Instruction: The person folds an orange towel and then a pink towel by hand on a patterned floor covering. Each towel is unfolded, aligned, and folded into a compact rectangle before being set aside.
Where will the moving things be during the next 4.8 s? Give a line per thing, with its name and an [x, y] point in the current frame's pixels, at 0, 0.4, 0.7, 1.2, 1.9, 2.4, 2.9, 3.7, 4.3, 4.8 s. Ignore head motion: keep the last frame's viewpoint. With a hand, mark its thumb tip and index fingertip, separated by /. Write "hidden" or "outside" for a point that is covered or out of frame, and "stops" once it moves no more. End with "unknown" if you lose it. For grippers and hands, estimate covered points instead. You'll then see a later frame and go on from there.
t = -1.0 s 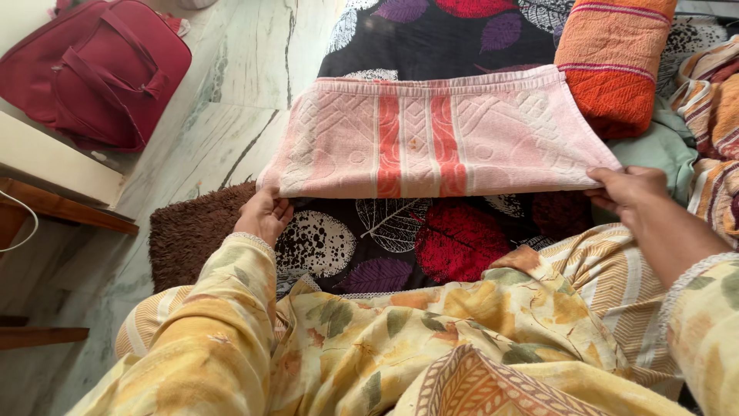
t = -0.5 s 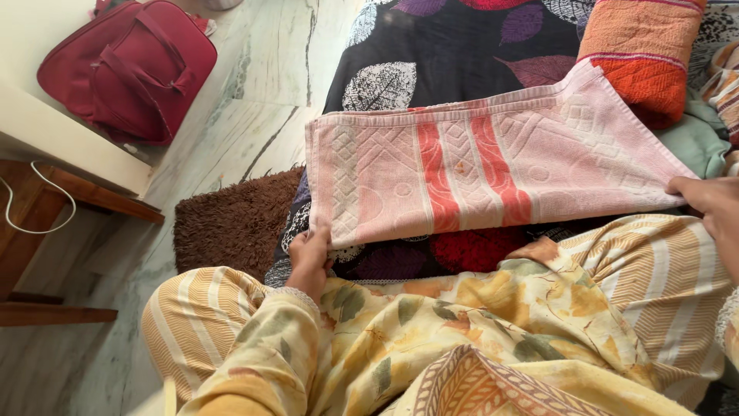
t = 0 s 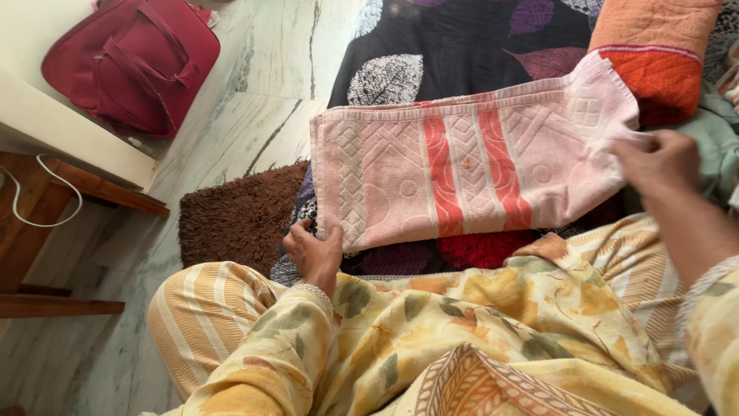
pink towel with coral stripes: [468, 165] [446, 169] [435, 161] [424, 158] [439, 163] [402, 164] [402, 168] [397, 181] [438, 186] [439, 187]
left hand: [341, 234]/[308, 227] [373, 193]/[357, 192] [412, 181]/[403, 191] [447, 164]/[437, 177] [439, 101]/[434, 93] [341, 105]/[341, 94] [329, 112]/[327, 98] [355, 218]/[314, 198] [401, 241]/[373, 220] [408, 254]/[404, 218]
right hand: [614, 150]/[633, 152] [490, 168]/[502, 164] [456, 234]/[458, 218] [447, 219]/[452, 204] [452, 229]/[455, 215] [365, 234]/[365, 214] [354, 261]/[348, 244] [457, 215]/[479, 205] [523, 197]/[521, 198] [496, 208]/[515, 190]

